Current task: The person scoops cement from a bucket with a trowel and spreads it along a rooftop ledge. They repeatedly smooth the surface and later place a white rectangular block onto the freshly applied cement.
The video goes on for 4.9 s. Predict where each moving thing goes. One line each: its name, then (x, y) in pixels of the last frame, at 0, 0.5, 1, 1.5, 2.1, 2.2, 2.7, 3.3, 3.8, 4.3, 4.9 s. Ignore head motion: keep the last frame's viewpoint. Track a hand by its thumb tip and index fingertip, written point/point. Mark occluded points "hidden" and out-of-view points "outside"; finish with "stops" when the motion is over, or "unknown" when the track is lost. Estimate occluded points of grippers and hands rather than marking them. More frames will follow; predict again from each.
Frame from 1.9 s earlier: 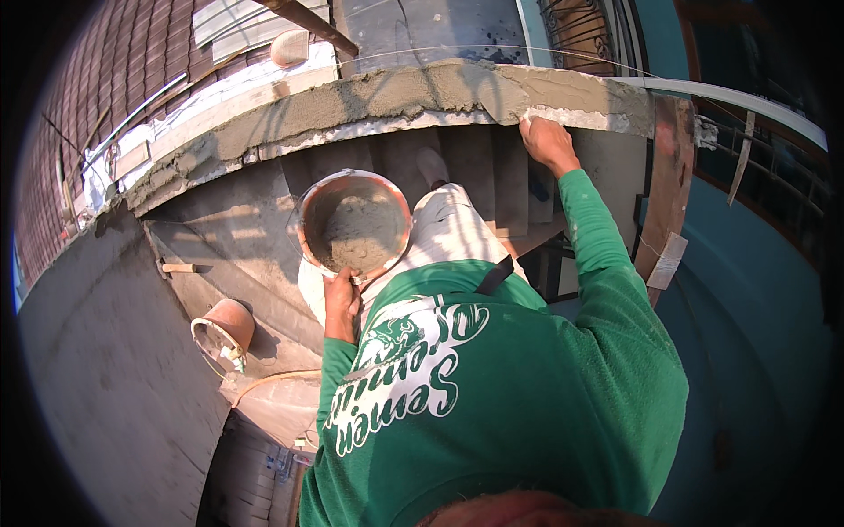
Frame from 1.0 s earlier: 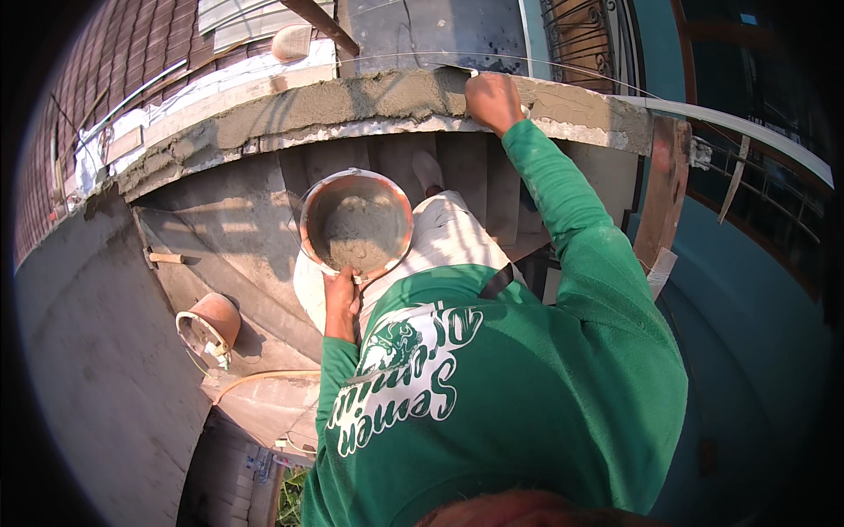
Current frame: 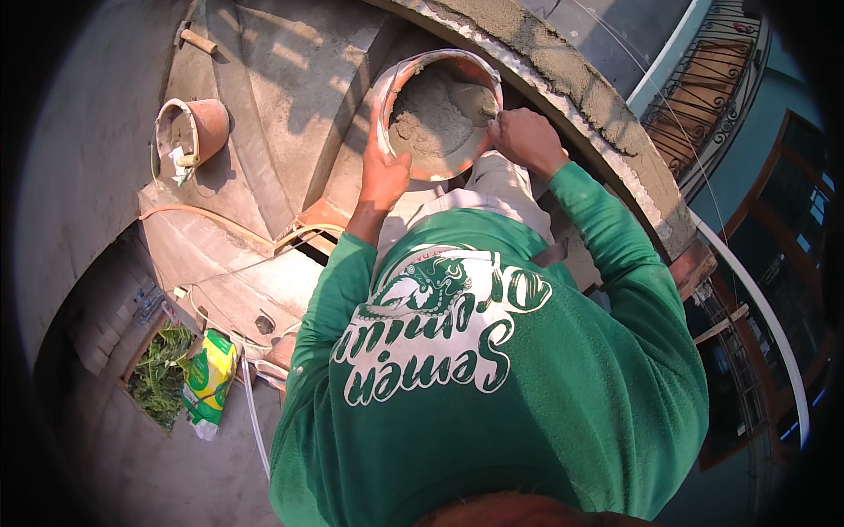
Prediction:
orange mortar bucket: (437, 115) (427, 125) (451, 125) (465, 119) (379, 94) (362, 91) (342, 81) (356, 72) (351, 71) (361, 81) (416, 101)
trowel with pale handle: (477, 105) (455, 142) (463, 153) (534, 163) (657, 189) (657, 191) (616, 163) (641, 201) (647, 214) (664, 188) (587, 150)
left hand: (407, 156)/(380, 98) (398, 169)/(379, 118) (416, 165)/(408, 121) (423, 148)/(423, 128) (340, 122)/(343, 113) (325, 122)/(328, 117) (306, 112)/(308, 114) (315, 101)/(316, 103) (313, 102)/(313, 104) (322, 110)/(324, 105) (370, 121)/(371, 88)
right hand: (497, 127)/(508, 133) (455, 159)/(468, 167) (467, 169)/(474, 183) (550, 190)/(549, 206) (655, 212)/(664, 211) (653, 218)/(662, 218) (607, 182)/(590, 189) (635, 220)/(625, 228) (641, 233)/(631, 238) (668, 204)/(665, 205) (570, 186)/(578, 189)

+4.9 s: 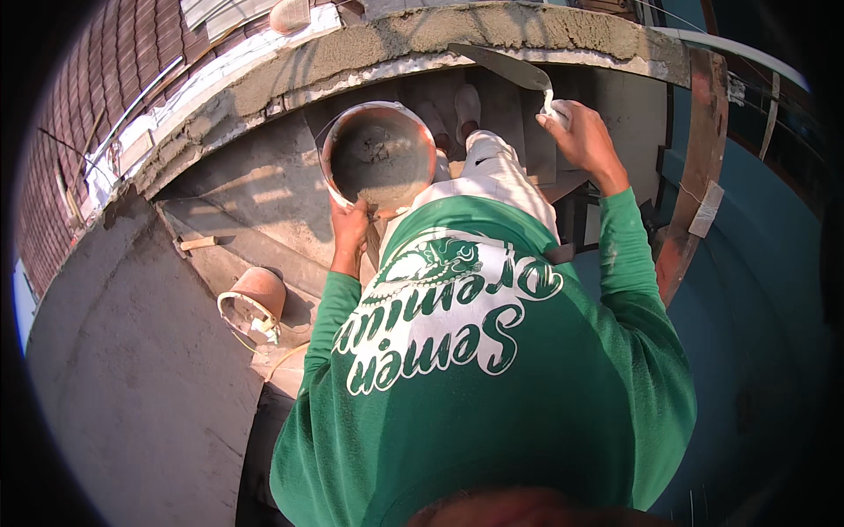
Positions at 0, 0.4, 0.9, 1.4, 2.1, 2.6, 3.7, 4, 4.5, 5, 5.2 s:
orange mortar bucket: (378, 159) (436, 144) (482, 132) (541, 154) (576, 176) (580, 159) (493, 141) (478, 134) (484, 135) (479, 136) (476, 133)
trowel with pale handle: (521, 74) (467, 163) (497, 141) (581, 156) (556, 173) (542, 165) (638, 62) (647, 37) (641, 68) (643, 57) (657, 66)
left hand: (363, 205)/(341, 182) (408, 187)/(376, 139) (439, 173)/(427, 122) (478, 177)/(487, 114) (507, 196)/(540, 136) (526, 185)/(535, 124) (454, 154)/(457, 128) (439, 149)/(447, 134) (445, 148)/(452, 119) stops
right hand: (538, 117)/(549, 110) (493, 176)/(497, 174) (516, 180)/(521, 166) (563, 196)/(570, 189) (551, 201)/(554, 196) (536, 196)/(532, 204) (621, 70)/(610, 71) (634, 49)/(629, 44) (640, 83)/(632, 95) (648, 87)/(646, 93) (656, 90)/(654, 97)

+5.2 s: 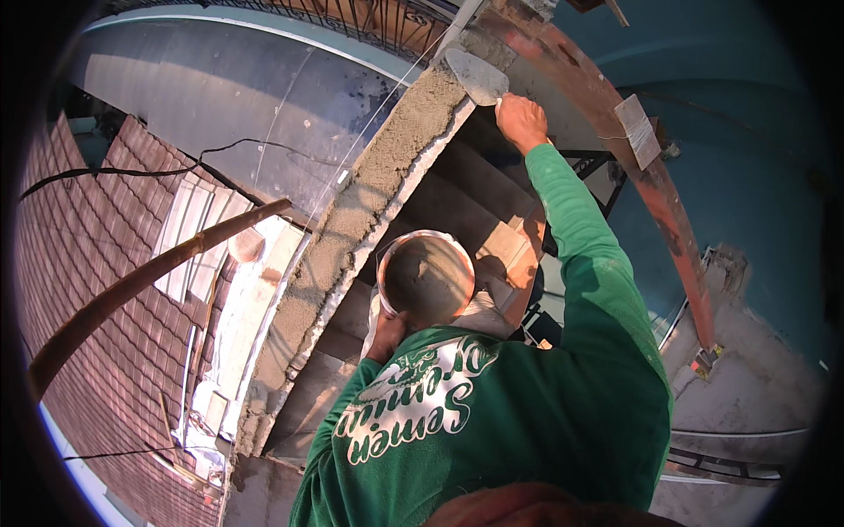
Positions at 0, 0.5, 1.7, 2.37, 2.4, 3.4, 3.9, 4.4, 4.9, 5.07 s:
orange mortar bucket: (426, 279) (427, 276) (474, 243) (505, 243) (504, 238) (441, 266) stops
trowel with pale handle: (483, 80) (519, 71) (536, 249) (489, 251) (489, 248) (476, 78) (495, 85) (503, 87) (510, 69) (519, 47)
left hand: (410, 315)/(400, 289) (412, 313)/(400, 285) (451, 282)/(430, 231) (467, 283)/(454, 228) (468, 281)/(453, 228) (422, 298)/(413, 273) stops
right hand: (503, 103)/(509, 107) (526, 97)/(537, 103) (548, 269)/(557, 272) (504, 266)/(506, 274) (502, 265)/(504, 272) (479, 87)/(468, 101) (506, 113)/(512, 121) (520, 108)/(527, 113) (533, 89)/(539, 94) (533, 77)/(539, 74)

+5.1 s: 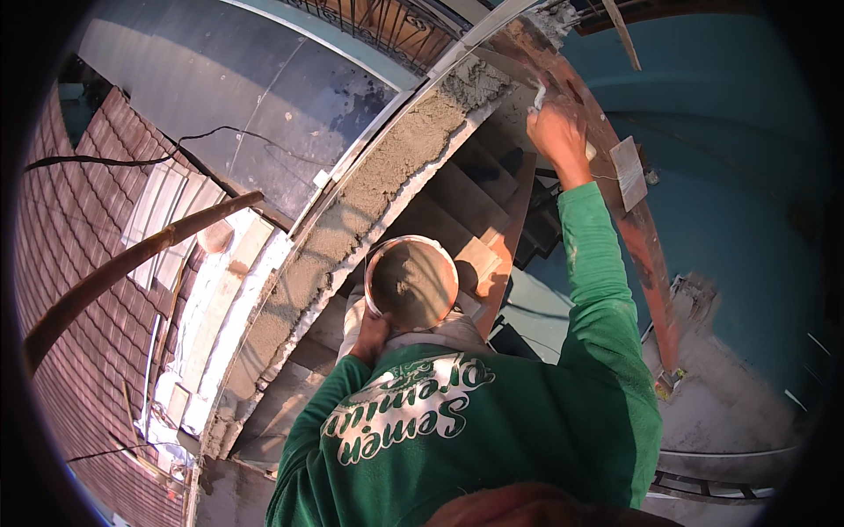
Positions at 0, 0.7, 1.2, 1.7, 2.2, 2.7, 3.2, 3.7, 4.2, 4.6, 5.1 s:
orange mortar bucket: (411, 282) (415, 287) (411, 290) (411, 290) (411, 291) (414, 304) (427, 290) (412, 308) (360, 363) (334, 384) (339, 403)
trowel with pale handle: (525, 76) (534, 87) (528, 86) (520, 116) (464, 137) (407, 202) (453, 285) (416, 311) (383, 348) (330, 347) (340, 366)
left hand: (394, 317)/(385, 290) (397, 318)/(387, 290) (393, 321)/(383, 294) (393, 324)/(386, 296) (395, 324)/(386, 297) (401, 326)/(392, 295) (418, 321)/(392, 294) (412, 339)/(371, 325) (379, 379)/(335, 382) (364, 393)/(322, 400) (371, 415)/(332, 425)
right hand: (535, 111)/(540, 107) (536, 111)/(546, 115) (527, 107)/(541, 103) (523, 140)/(513, 153) (468, 150)/(449, 166) (403, 221)/(386, 239) (474, 313)/(481, 301) (430, 333)/(435, 318) (412, 347)/(404, 335) (376, 354)/(364, 342) (379, 365)/(377, 353)

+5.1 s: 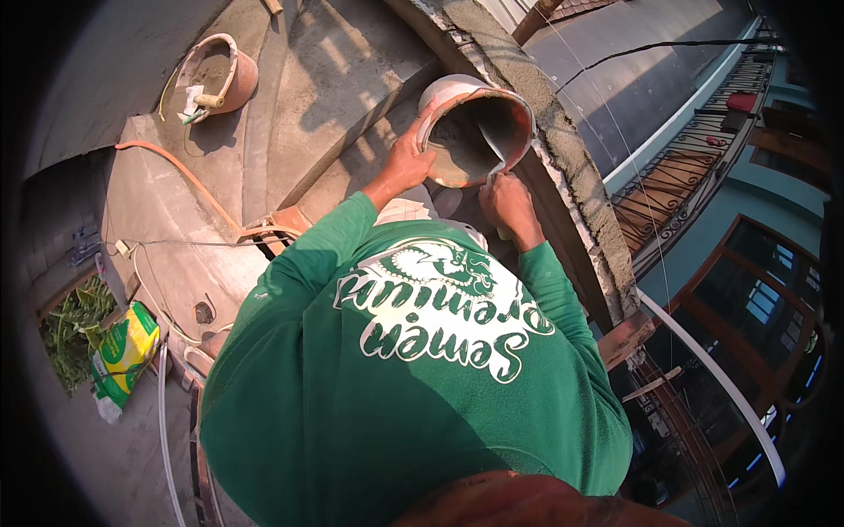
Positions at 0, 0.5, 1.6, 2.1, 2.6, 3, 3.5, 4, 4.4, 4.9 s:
orange mortar bucket: (476, 130) (450, 127) (354, 123) (379, 116) (430, 148) (429, 146) (402, 149) (322, 170) (217, 181) (198, 177)
trowel with pale handle: (494, 145) (495, 144) (390, 121) (418, 132) (448, 194) (447, 195) (415, 161) (339, 179) (227, 172) (206, 169)
left hand: (431, 153)/(434, 102) (405, 155)/(407, 102) (328, 153)/(324, 115) (335, 142)/(337, 123) (371, 141)/(377, 117) (367, 146)/(371, 127) (377, 173)/(375, 141) (328, 195)/(316, 183) (243, 198)/(242, 196) (213, 196)/(219, 192)
right hand: (486, 185)/(495, 186) (479, 169)/(491, 178) (407, 174)/(419, 167) (405, 180)/(419, 177) (421, 198)/(425, 202) (421, 207)/(431, 212) (426, 203)/(444, 202) (475, 181)/(483, 178) (518, 223)/(524, 224) (503, 232)/(511, 233)

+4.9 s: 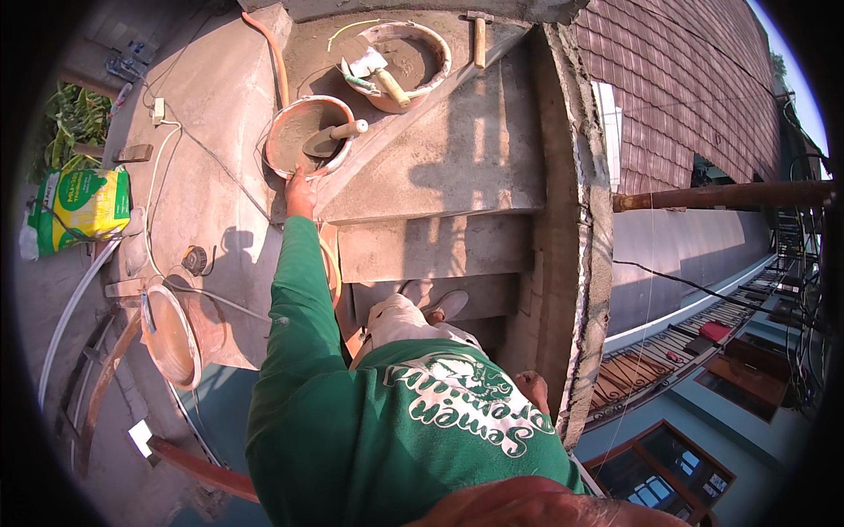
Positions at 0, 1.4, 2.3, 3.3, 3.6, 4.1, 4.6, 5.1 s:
cement-crusted orange bucket with brush: (400, 66) (400, 66) (400, 66) (396, 63) (402, 55) (433, 6) outside outside
left hand: (297, 163)/(300, 162) (389, 301)/(361, 275) (333, 233)/(318, 223) (429, 32)/(405, 60) (436, 17)/(413, 44) outside/(440, 5) (359, 33)/(339, 46) (370, 195)/(371, 219)
right hand: (519, 374)/(520, 376) (468, 232)/(471, 230) (390, 84)/(410, 82) (578, 114)/(587, 122) (578, 126)/(582, 141) (587, 109)/(590, 120) (559, 61)/(560, 69) outside

